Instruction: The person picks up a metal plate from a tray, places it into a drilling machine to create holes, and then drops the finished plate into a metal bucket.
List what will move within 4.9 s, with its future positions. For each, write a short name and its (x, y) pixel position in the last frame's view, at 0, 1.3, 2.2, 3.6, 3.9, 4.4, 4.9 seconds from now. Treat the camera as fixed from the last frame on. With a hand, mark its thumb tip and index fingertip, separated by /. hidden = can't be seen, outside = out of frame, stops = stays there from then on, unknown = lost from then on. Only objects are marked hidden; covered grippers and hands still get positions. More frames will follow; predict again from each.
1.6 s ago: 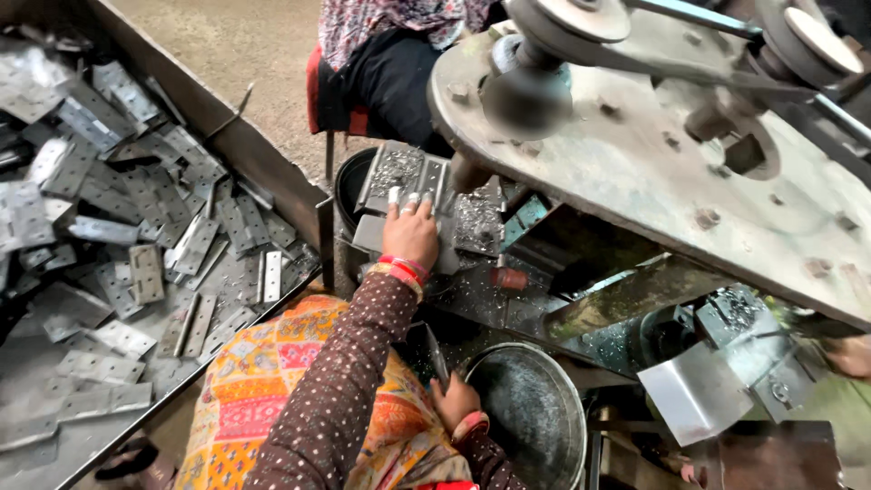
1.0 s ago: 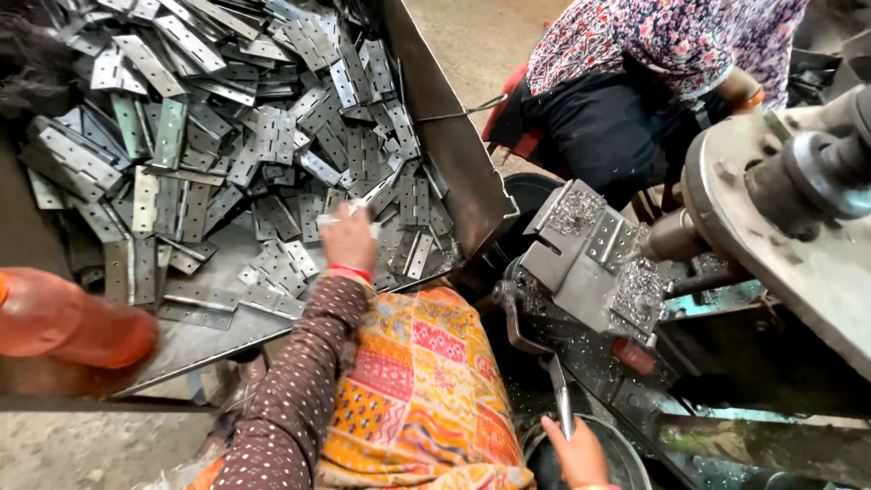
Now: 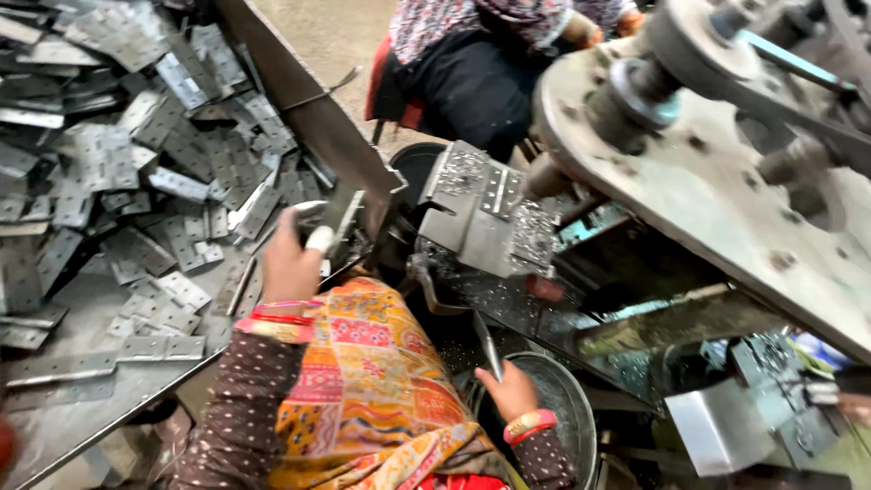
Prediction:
bent steel lever handle: (487, 344) (481, 349) (468, 357) (490, 348) (490, 345) (484, 351) (471, 358)
steel hinge plate: (501, 192) (493, 176) hidden hidden hidden hidden hidden
steel hinge plate: (340, 220) (492, 224) (497, 203) (501, 260) (496, 240) (496, 235) (500, 223)
left hand: (322, 232)/(311, 209) (489, 252)/(484, 242) (486, 235)/(485, 229) (511, 272)/(509, 266) (515, 269)/(516, 251) (490, 261)/(488, 239) (494, 252)/(488, 238)
right hand: (479, 371)/(494, 377) (480, 379)/(498, 380) (463, 380)/(475, 383) (484, 370)/(497, 376) (483, 371)/(499, 372) (480, 379)/(497, 382) (465, 381)/(478, 384)

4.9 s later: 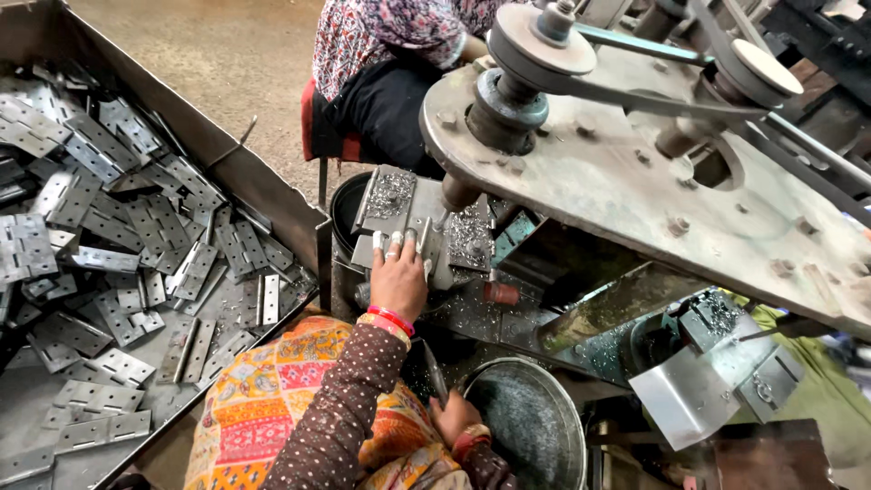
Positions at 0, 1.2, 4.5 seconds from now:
bent steel lever handle: (434, 373) (424, 365) (456, 327)
steel hinge plate: (423, 237) (416, 200) (448, 209)
left hand: (422, 265)/(415, 253) (402, 258)/(405, 251) (370, 292)/(365, 274)
right hand: (431, 397)/(446, 398) (422, 391)/(437, 390) (459, 358)/(469, 358)

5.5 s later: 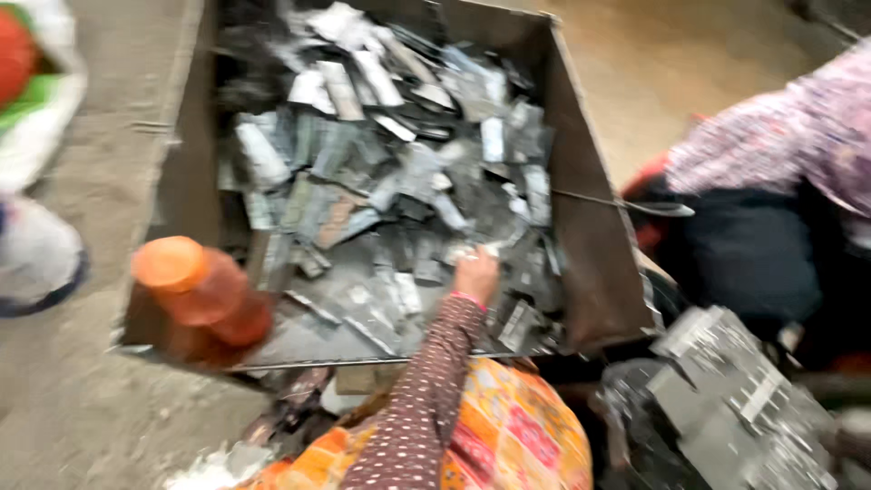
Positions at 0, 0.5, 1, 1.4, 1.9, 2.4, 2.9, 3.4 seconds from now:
steel hinge plate: (762, 396) (762, 396) (762, 396) (762, 396) (762, 396) (782, 379) (770, 377) (744, 373)
steel hinge plate: hidden (482, 243) (470, 300) (699, 390) (704, 416) (727, 407) (716, 402) (696, 399)
left hand: (490, 263)/(486, 254) (488, 258)/(487, 252) (475, 329)/(473, 288) (679, 411)/(680, 380) (684, 442)/(689, 420) (693, 432)/(697, 412) (693, 429)/(693, 413) (675, 426)/(673, 410)

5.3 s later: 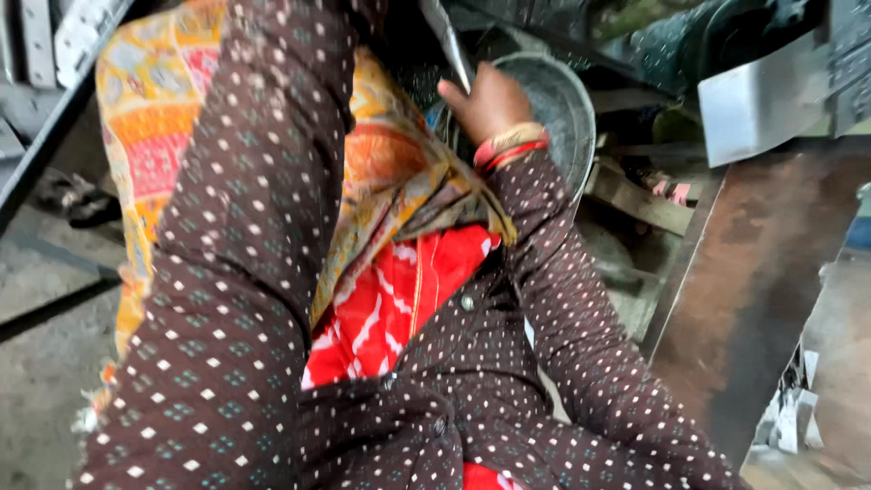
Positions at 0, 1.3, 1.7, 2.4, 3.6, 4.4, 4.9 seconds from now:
bent steel lever handle: (446, 38) (440, 109) (439, 110) (458, 106) (463, 115) (453, 121) (454, 116)
left hand: (417, 38)/(413, 24) outside outside (424, 28)/outside (373, 108)/(311, 15) outside outside
right hand: (441, 93)/(475, 96) (438, 152)/(469, 153) (438, 153)/(467, 157) (462, 151)/(485, 153) (463, 156)/(488, 157) (453, 156)/(470, 166) (455, 153)/(477, 159)

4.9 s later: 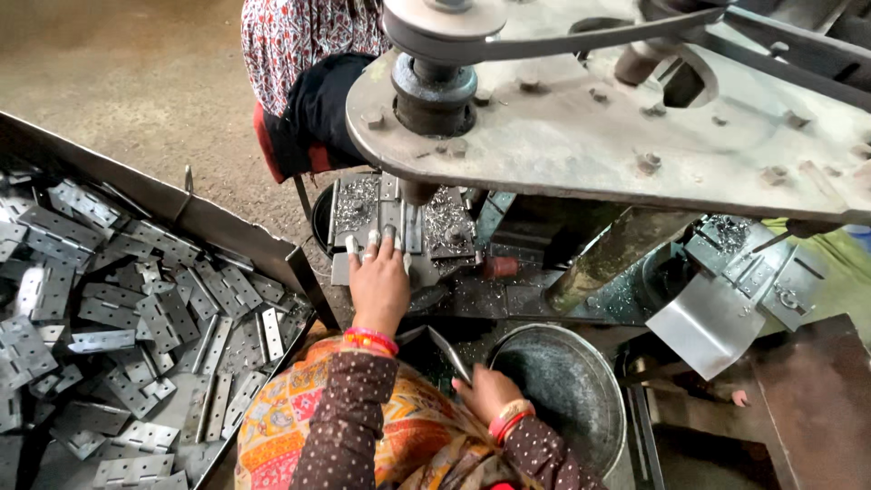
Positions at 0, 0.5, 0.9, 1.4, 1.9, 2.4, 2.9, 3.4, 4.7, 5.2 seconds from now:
steel hinge plate: (400, 226) (397, 220) (398, 213) (409, 268) (385, 245) (407, 260) (399, 242) (400, 239) (403, 217) (401, 209)
left hand: (395, 266)/(393, 253) (395, 259)/(395, 250) (397, 245)/(397, 237) (410, 306)/(408, 284) (408, 272)/(403, 264) (407, 292)/(401, 272) (400, 269)/(394, 257) (397, 266)/(392, 254) (401, 260)/(398, 253) (403, 256)/(401, 251)

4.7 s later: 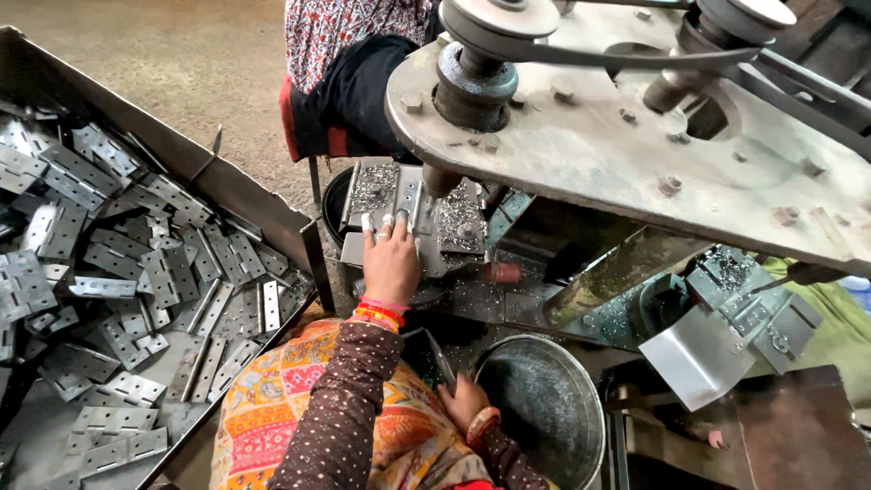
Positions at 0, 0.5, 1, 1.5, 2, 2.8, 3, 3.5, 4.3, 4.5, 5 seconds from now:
bent steel lever handle: (440, 361) (444, 350) (445, 359) (461, 335) (456, 332) (451, 346) (449, 347) (449, 349) (450, 351) (442, 361) (446, 358)
steel hinge plate: (415, 207) (414, 199) (416, 194) (416, 194) (416, 194) (416, 194) (416, 194) (416, 194) (423, 183) (420, 176) hidden
steel hinge plate: (116, 419) (116, 419) (116, 419) (86, 465) (108, 437) (214, 314) (379, 269) (412, 235) (418, 226) (417, 222) (416, 210)
left hand: (410, 247)/(408, 240) (412, 244)/(410, 239) (326, 291)/(317, 274) (97, 427)/(75, 428) (117, 403)/(90, 406) (220, 324)/(230, 305) (395, 293)/(401, 282) (420, 261)/(408, 253) (413, 255)/(411, 249) (412, 254)/(409, 246) (414, 246)/(411, 243)
right hand: (437, 384)/(452, 381) (446, 379)/(467, 381) (437, 379)/(454, 370) (457, 360)/(478, 361) (454, 359)/(473, 363) (449, 373)/(470, 370) (448, 374)/(469, 374) (449, 377)/(469, 375) (453, 381)/(472, 379) (440, 383)/(456, 381) (447, 383)/(463, 380)

